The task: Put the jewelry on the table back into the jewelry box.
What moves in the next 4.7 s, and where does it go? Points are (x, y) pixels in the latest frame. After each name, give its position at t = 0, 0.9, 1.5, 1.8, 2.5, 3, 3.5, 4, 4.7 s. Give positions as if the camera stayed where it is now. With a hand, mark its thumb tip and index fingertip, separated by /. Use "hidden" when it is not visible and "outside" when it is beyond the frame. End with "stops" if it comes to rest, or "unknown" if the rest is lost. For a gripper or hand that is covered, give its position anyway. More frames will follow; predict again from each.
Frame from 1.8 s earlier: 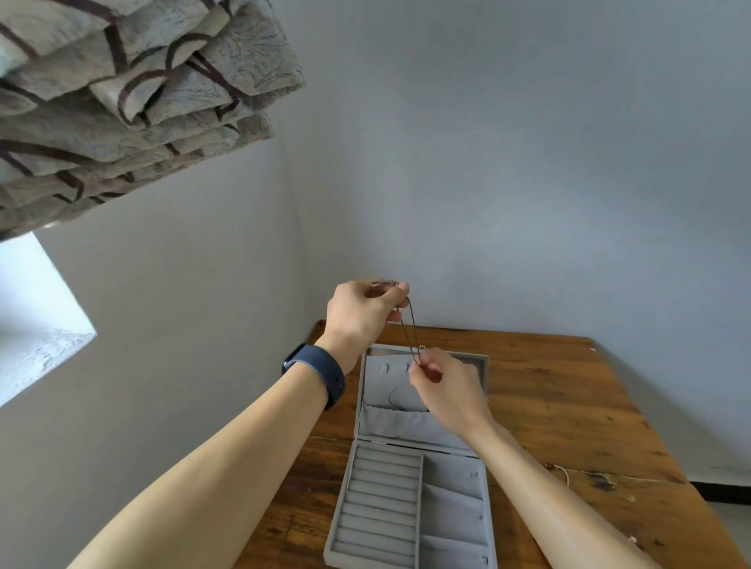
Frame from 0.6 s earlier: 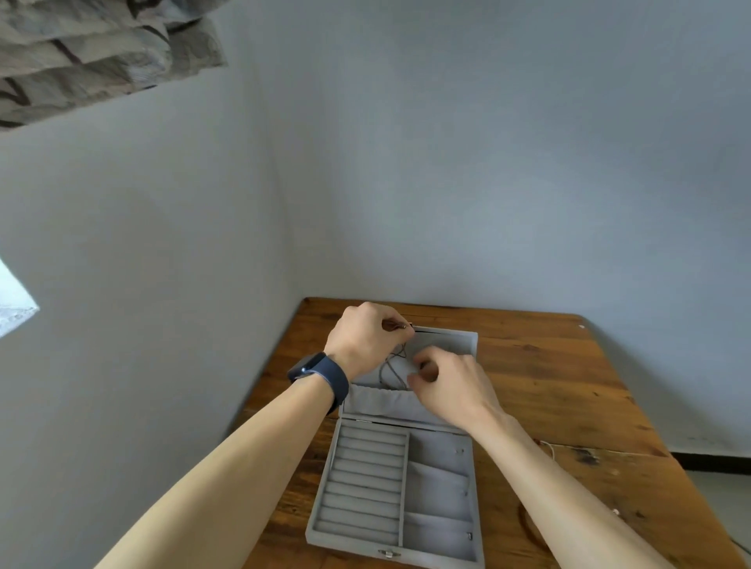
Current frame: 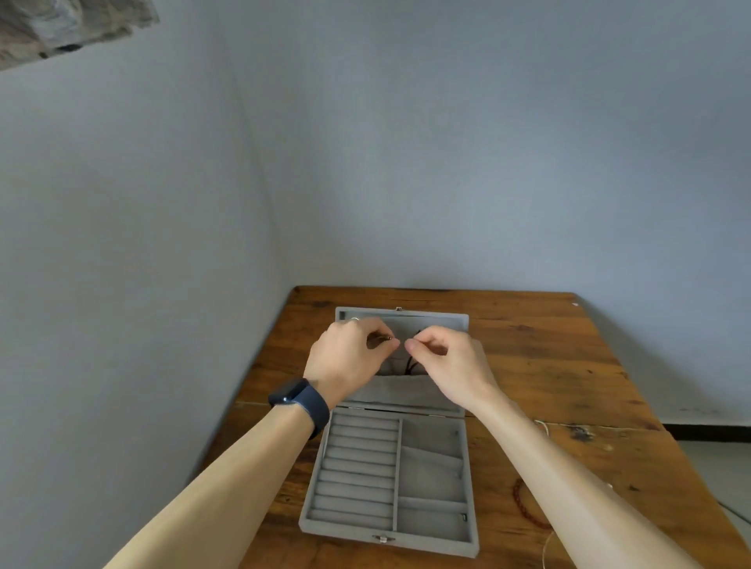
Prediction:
left hand: (395, 334)/(392, 334) (391, 337)/(381, 339) (387, 383)/(379, 356) (393, 381)/(384, 355) (396, 382)/(406, 346) (401, 391)/(395, 357) (406, 393)/(412, 354) (436, 477)/(440, 433) outside
right hand: (408, 341)/(407, 348) (409, 339)/(418, 343) (447, 351)/(476, 322) (460, 397)/(470, 364) (463, 397)/(474, 358) (463, 397)/(474, 358) (462, 399)/(474, 358) (548, 493)/(538, 453) outside

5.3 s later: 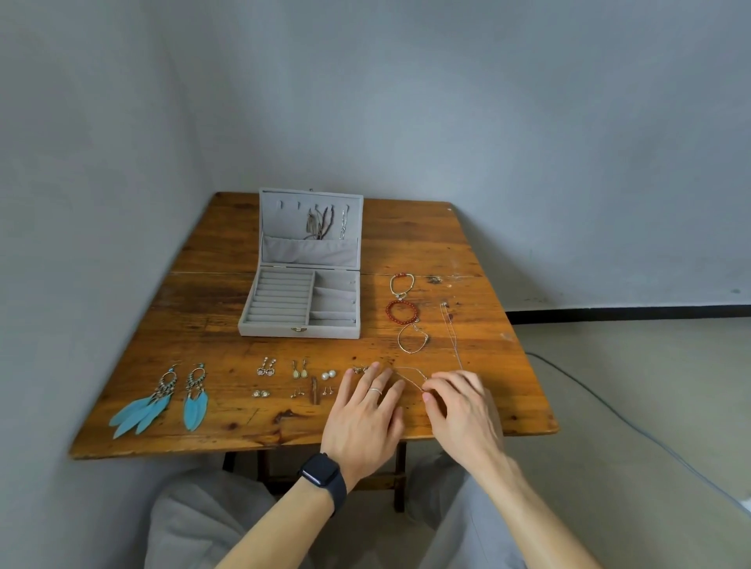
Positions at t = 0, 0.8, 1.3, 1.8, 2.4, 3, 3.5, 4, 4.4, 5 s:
red bead bracelet: (404, 311) (404, 313) (389, 306) (327, 293) (338, 279) (340, 286) stops
thin silver chain: (414, 379) (444, 381) (447, 361) (398, 336) (391, 315) (385, 320) (378, 320) (373, 305) (369, 307) (367, 306)
left hand: (403, 409)/(399, 385) (391, 325)/(403, 311) (383, 292)/(381, 292) (319, 282)/(319, 280) (326, 261)/(328, 263) (331, 286)/(327, 286) (327, 292)/(329, 294) (326, 290)/(328, 297) (325, 290)/(335, 286) (327, 291)/(330, 291)
right hand: (429, 397)/(426, 390) (453, 372)/(452, 375) (460, 338)/(453, 338) (401, 315)/(399, 309) (391, 293)/(389, 288) (385, 300)/(385, 296) (379, 299)/(378, 293) (372, 284)/(371, 280) stops

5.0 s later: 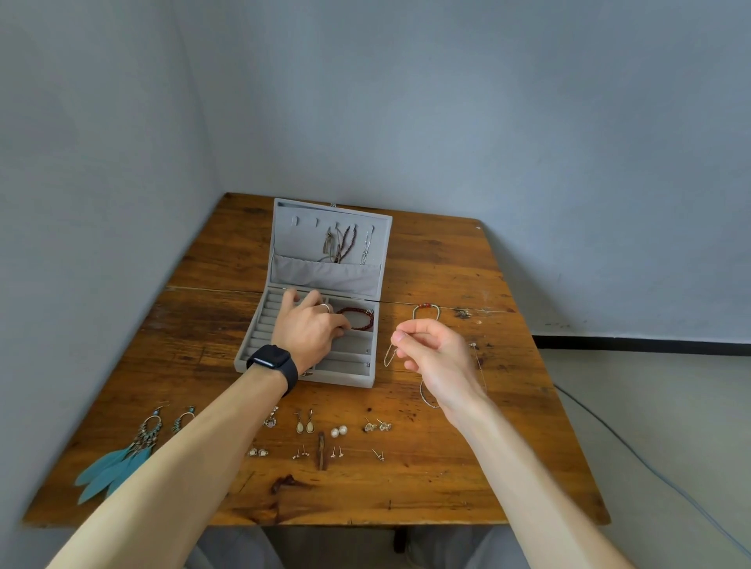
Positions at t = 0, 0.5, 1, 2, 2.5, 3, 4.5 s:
thin silver chain: (390, 354) (369, 328) (353, 336) (350, 348) stops
silver bracelet with red beads: (426, 312) (426, 312) (426, 312) (426, 312) (426, 315) (375, 301) (351, 320)
left hand: (342, 324)/(345, 322) (341, 323)/(350, 319) (333, 325)/(343, 308) (323, 354)/(323, 341) (322, 349)/(322, 308) (327, 352)/(313, 308) (327, 353)/(317, 312)
right hand: (396, 335)/(397, 328) (371, 316)/(371, 309) (343, 318)/(347, 311) (377, 347)/(376, 346) (423, 326)/(427, 318) (384, 282)/(381, 285) (372, 340)/(375, 316)

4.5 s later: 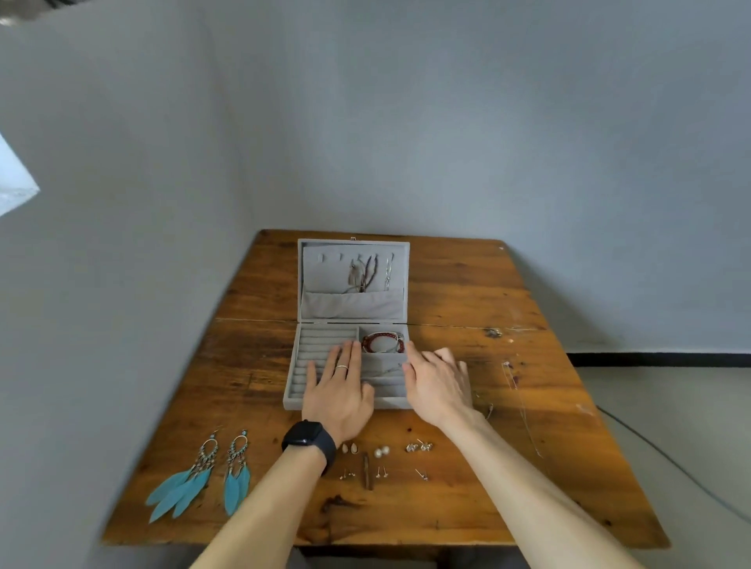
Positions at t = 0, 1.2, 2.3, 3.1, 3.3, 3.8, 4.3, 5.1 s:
ornate metal stud earring: (411, 447) (411, 441) (293, 336) (320, 337) (321, 337) (345, 348) (345, 351) (345, 356)
ornate metal stud earring: (425, 446) (424, 451) (354, 354) (348, 341) (351, 352) stops
left hand: (366, 376)/(354, 336) (412, 435)/(412, 425) (290, 337)/(291, 334) (318, 332)/(320, 332) (319, 334)/(321, 333) (342, 337)/(342, 338) (344, 339)/(344, 343) (344, 348)/(345, 349)
right hand: (408, 362)/(408, 338) (429, 455)/(426, 441) (357, 357)/(353, 345) (350, 333)/(344, 338) (351, 344)/(346, 347) (368, 341)/(361, 339) (414, 405)/(411, 392) (396, 392)/(397, 373)

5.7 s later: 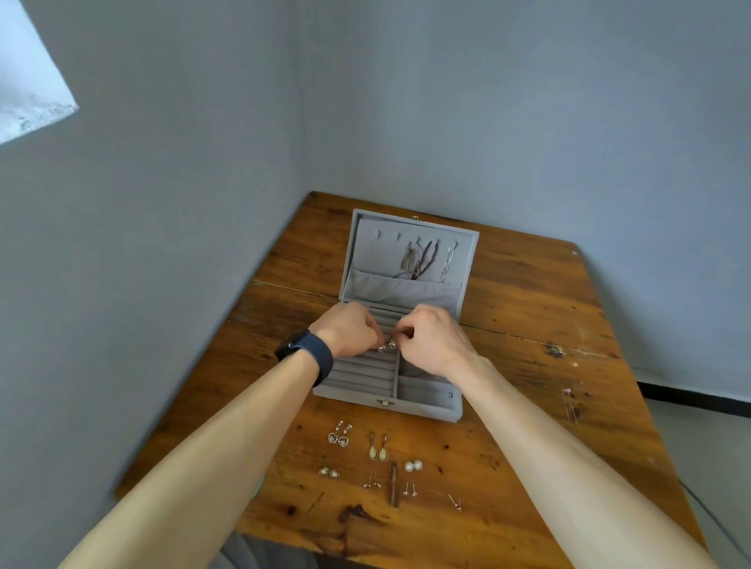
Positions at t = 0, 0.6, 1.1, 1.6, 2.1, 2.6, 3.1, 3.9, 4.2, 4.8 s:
left hand: (382, 336)/(384, 340) (386, 340)/(385, 343) (381, 336)/(378, 338) (381, 345)/(376, 346) (389, 339)/(388, 333) (396, 346)/(397, 339) (394, 345)/(398, 336) (381, 349)/(387, 332) (381, 347)/(385, 335) (374, 383)/(386, 361)
right hand: (399, 331)/(390, 331) (395, 343)/(388, 346) (391, 344)/(392, 337) (440, 411)/(439, 402) (435, 431)/(440, 406) (449, 423)/(441, 402) (484, 412)/(445, 403) (478, 416)/(446, 402) (474, 417)/(445, 402) (448, 442)/(445, 421)

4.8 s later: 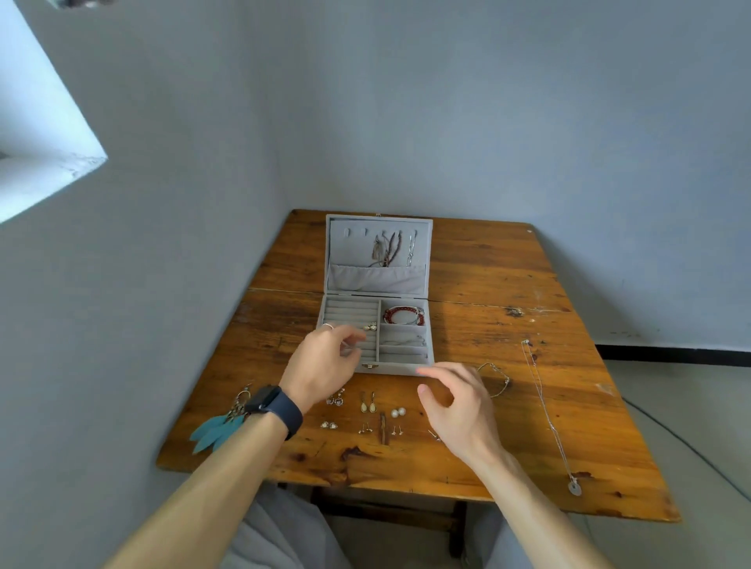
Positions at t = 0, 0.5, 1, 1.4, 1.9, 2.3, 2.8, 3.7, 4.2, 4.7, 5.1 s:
pearl stud earring: (394, 413) (397, 413) (362, 372) (326, 325) (302, 324) (297, 326) (339, 324) (348, 324) stops
pearl stud earring: (402, 411) (403, 412) (404, 388) (374, 324) (355, 324) stops
left hand: (357, 348)/(365, 330) (398, 401)/(398, 389) (360, 373)/(364, 364) (322, 328)/(326, 317) (299, 324)/(299, 317) (295, 327)/(295, 319) (336, 315)/(339, 309) (346, 324)/(350, 309) (340, 329)/(352, 312) (323, 376)/(328, 362) (325, 373)/(329, 371)
right hand: (422, 387)/(418, 371) (403, 413)/(401, 396) (406, 393)/(401, 388) (378, 327)/(372, 319) (354, 320)/(350, 313) (353, 321)/(347, 312) (399, 363)/(402, 346) (400, 380)/(408, 350) (406, 373)/(408, 348) (372, 389)/(371, 374) (344, 388)/(349, 375)

